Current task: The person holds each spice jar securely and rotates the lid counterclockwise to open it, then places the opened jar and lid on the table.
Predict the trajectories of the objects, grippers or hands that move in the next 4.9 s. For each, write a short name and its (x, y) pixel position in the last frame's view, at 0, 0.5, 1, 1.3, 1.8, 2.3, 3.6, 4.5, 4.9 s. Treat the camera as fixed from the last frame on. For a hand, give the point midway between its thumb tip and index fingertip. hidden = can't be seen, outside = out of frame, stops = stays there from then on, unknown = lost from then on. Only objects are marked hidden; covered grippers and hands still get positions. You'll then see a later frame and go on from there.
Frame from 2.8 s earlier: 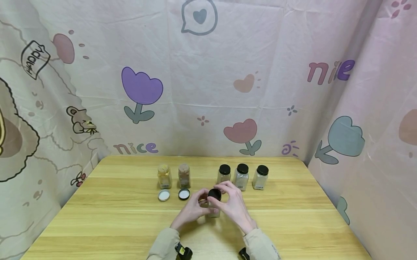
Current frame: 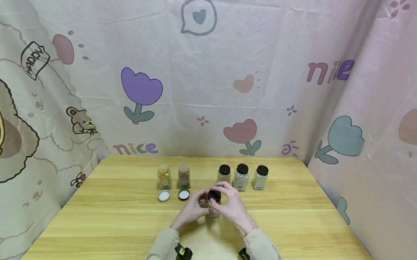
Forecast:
glass spice jar with pale beige powder: (214, 208) (214, 209) (214, 208) (214, 208) (214, 208) (214, 208) (213, 208) (214, 206) (209, 197)
black jar lid with white liner: (214, 196) (214, 196) (214, 195) (214, 195) (214, 195) (214, 195) (214, 195) (216, 191) (217, 186)
left hand: (211, 206) (212, 206) (212, 205) (212, 206) (211, 206) (212, 206) (211, 206) (211, 204) (207, 195)
right hand: (207, 196) (206, 196) (205, 196) (206, 196) (206, 196) (206, 197) (205, 197) (207, 191) (209, 187)

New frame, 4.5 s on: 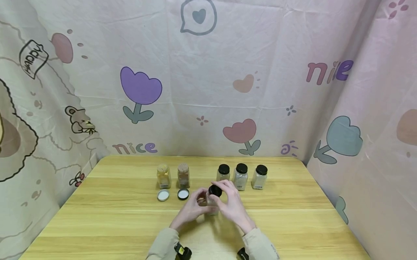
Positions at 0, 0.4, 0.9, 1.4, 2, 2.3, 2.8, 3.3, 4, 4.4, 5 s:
glass spice jar with pale beige powder: (213, 206) (209, 196) (205, 186) (204, 180) (204, 176) stops
black jar lid with white liner: (215, 191) (216, 186) (217, 190) (213, 195) (209, 195) (206, 194) (205, 194) stops
left hand: (210, 204) (206, 194) (200, 183) (198, 178) (195, 174) (191, 177) (188, 183) (187, 185) stops
right hand: (207, 191) (208, 187) (210, 191) (208, 197) (204, 197) (201, 195) (199, 195) (200, 190) (213, 172) (217, 171) (216, 177)

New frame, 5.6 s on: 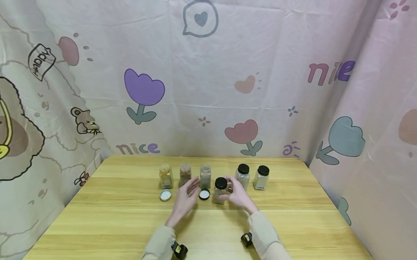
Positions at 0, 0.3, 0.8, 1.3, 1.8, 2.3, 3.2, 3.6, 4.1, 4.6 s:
glass spice jar with brown powder: (220, 191) (218, 197) (213, 204) stops
black jar lid: (221, 183) (219, 189) (213, 196) stops
left hand: (195, 185) (204, 186) (211, 192) (212, 194) (212, 196) (213, 196) (212, 196) (211, 196) (212, 196) (210, 193)
right hand: (216, 191) (215, 197) (208, 206) stops

